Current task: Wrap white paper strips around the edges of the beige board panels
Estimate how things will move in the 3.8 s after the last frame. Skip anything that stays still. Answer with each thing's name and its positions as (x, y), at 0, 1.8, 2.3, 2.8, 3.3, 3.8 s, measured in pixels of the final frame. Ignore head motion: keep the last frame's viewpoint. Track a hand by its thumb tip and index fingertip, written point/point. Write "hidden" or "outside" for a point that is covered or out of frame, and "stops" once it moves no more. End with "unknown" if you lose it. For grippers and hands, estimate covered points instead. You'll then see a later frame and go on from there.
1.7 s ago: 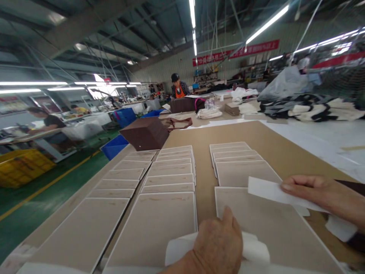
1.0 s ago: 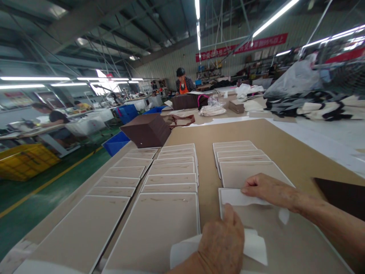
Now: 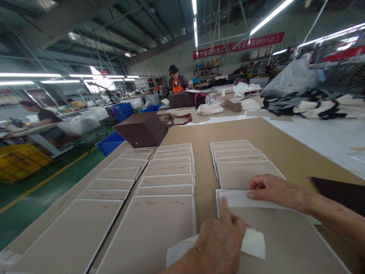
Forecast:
beige board panel with brown back: (275, 237) (275, 237) (275, 237) (267, 242) (272, 231) outside
white paper strip: (262, 201) (255, 198) (251, 199) (253, 198) (261, 191) outside
bunch of white paper strips: (220, 246) (238, 239) (234, 238) (227, 232) (210, 196) (224, 212)
left hand: (232, 250)/(235, 221) (221, 223)/(229, 218) (219, 229)/(230, 217) (214, 226)/(228, 213) (205, 198)/(218, 182) (207, 210)/(222, 212)
right hand: (250, 196)/(253, 198) (289, 194)/(285, 191) (265, 219)/(264, 193) outside/(284, 246) outside/(306, 246) outside

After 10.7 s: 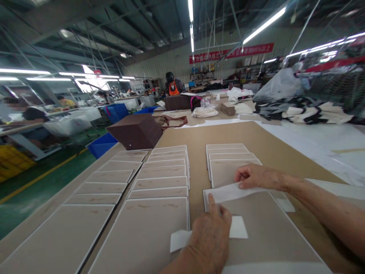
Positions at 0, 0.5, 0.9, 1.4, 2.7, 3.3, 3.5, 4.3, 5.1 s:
beige board panel with brown back: (258, 231) (258, 231) (258, 231) (258, 231) (258, 231) (258, 231) (258, 231) (262, 240) outside
white paper strip: (242, 190) (242, 193) (240, 194) (238, 193) (237, 194) (233, 193) (233, 193) (237, 194) hidden
bunch of white paper strips: (210, 233) (209, 233) (209, 233) (211, 231) (211, 231) (209, 230) (205, 229) (205, 227) (190, 183)
left hand: (220, 228)/(222, 209) (217, 226)/(221, 209) (217, 224)/(220, 209) (214, 226)/(220, 209) (214, 225)/(221, 209) (210, 228)/(220, 208) (209, 226)/(220, 207) (209, 226)/(219, 211) (188, 189)/(198, 172)
right hand: (239, 188)/(238, 185) (257, 187)/(257, 186) (257, 188)/(258, 187) (262, 190)/(262, 187) (270, 185)/(261, 181) (241, 215)/(239, 188) (251, 206)/(255, 184) (271, 242)/(266, 207) outside/(340, 233)

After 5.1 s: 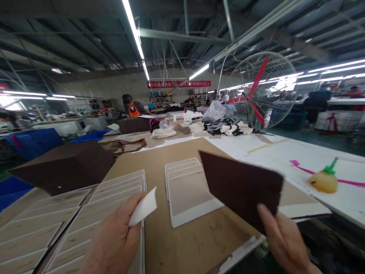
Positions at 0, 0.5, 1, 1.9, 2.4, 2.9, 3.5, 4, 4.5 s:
beige board panel with brown back: (242, 189) (281, 191) (257, 198) stops
beige board panel with brown back: (189, 198) (189, 198) (189, 198) (197, 207) (209, 238) (211, 243) stops
white paper strip: hidden hidden hidden hidden hidden hidden (197, 239) (211, 231) outside
bunch of white paper strips: (140, 212) (170, 221) (174, 218) (164, 238) outside (172, 261) (179, 251) (195, 256) outside
left hand: (137, 219)/(150, 197) (158, 230)/(174, 220) (165, 223)/(173, 225) (166, 237)/(174, 237) outside (189, 264)/outside (193, 243)/(201, 258) outside outside
right hand: (258, 210)/(248, 209) (286, 199)/(287, 196) unknown

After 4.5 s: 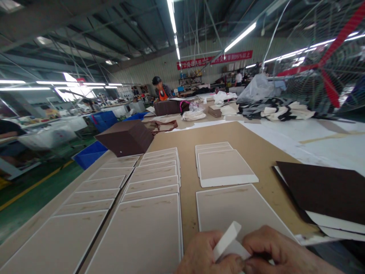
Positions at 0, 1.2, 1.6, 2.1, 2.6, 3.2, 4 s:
white paper strip: (240, 251) (227, 193) stops
bunch of white paper strips: (225, 242) (202, 235) (201, 235) (201, 235) (198, 235) (198, 234) (202, 233)
left hand: (241, 262)/(236, 264) (210, 223)/(211, 217) (210, 221)/(211, 213) (211, 223)/(211, 211) (203, 224)/(210, 211) (201, 223)/(209, 211) (200, 222)/(207, 211)
right hand: (239, 261)/(244, 271) (216, 190)/(222, 194) (216, 190)/(222, 194) (224, 190)/(224, 192) (246, 184)/(246, 184) (247, 185)/(248, 185) (246, 185)/(250, 186)

